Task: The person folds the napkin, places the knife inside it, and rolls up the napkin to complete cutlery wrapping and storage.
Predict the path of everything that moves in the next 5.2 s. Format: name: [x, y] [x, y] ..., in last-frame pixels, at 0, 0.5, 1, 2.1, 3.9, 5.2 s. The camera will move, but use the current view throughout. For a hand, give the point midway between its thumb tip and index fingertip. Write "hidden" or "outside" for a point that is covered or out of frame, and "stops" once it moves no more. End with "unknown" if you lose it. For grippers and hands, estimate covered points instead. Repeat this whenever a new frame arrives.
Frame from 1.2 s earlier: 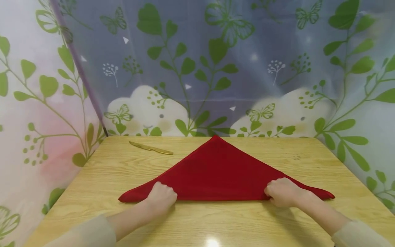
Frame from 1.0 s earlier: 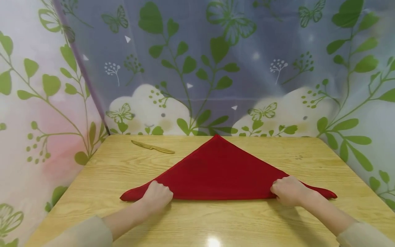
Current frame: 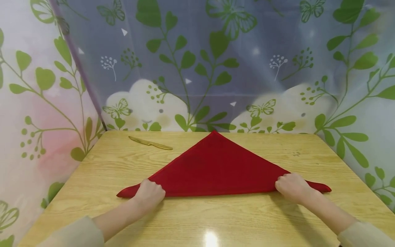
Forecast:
left hand: [157, 193] [154, 191] [142, 191] [140, 190] unknown
right hand: [280, 186] [282, 186] [291, 187] [296, 188] [277, 192] [276, 192]

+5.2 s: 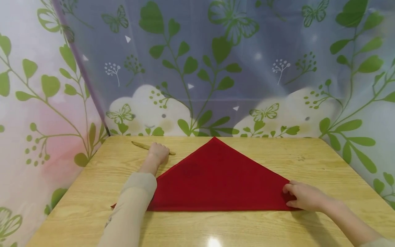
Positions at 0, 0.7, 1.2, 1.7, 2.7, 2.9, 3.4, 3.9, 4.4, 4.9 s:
gold table knife: [153, 148] [147, 156] [149, 155] [163, 153] [203, 181] [209, 189] [214, 194] [218, 197] [219, 198] [220, 200]
left hand: [167, 154] [163, 157] [164, 153] [177, 153] [217, 183] [223, 190] [228, 196] [232, 198] [231, 199] [216, 199]

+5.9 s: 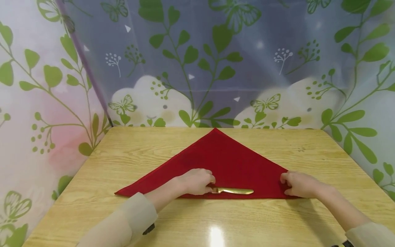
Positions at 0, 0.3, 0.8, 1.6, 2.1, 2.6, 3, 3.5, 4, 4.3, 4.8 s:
left hand: [211, 187] [190, 184] [135, 189] [124, 189] [131, 187] [143, 179] [172, 164] [203, 157] [211, 161] [210, 161] [207, 177]
right hand: [279, 187] [280, 187] [289, 186] [296, 185] [295, 185] [293, 185] [284, 181] [244, 169] [213, 168] [214, 167] [225, 162]

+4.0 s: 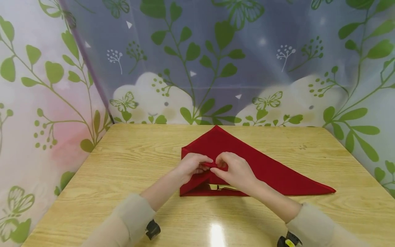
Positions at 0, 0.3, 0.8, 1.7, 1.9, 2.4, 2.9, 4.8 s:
left hand: [212, 159] [211, 158] [209, 175] [191, 190] [191, 190] [194, 189] [202, 190] [204, 194]
right hand: [214, 166] [215, 165] [226, 159] [245, 184] [244, 187] [243, 187] [245, 191] [324, 180]

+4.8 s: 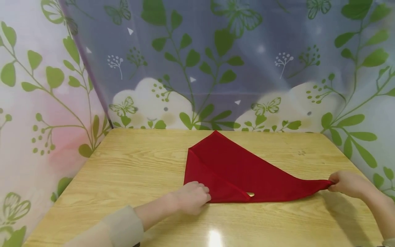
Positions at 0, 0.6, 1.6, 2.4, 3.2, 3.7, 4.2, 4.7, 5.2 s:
red cloth napkin: [225, 173] [225, 173] [222, 172] [220, 170] [217, 171] stops
left hand: [204, 199] [206, 196] [234, 173] [218, 173] [193, 184] [187, 193] [181, 192] [179, 193] [182, 194]
right hand: [323, 185] [301, 166] [240, 172] [237, 169] [252, 196] stops

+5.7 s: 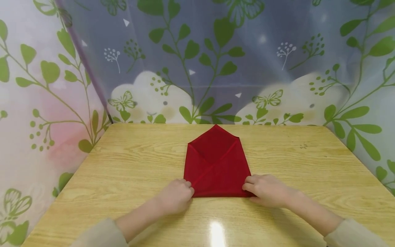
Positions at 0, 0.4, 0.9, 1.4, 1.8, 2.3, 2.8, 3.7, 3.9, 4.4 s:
left hand: [188, 194] [189, 191] [192, 189] [192, 189] [194, 189] [194, 188] [194, 190] [195, 188] stops

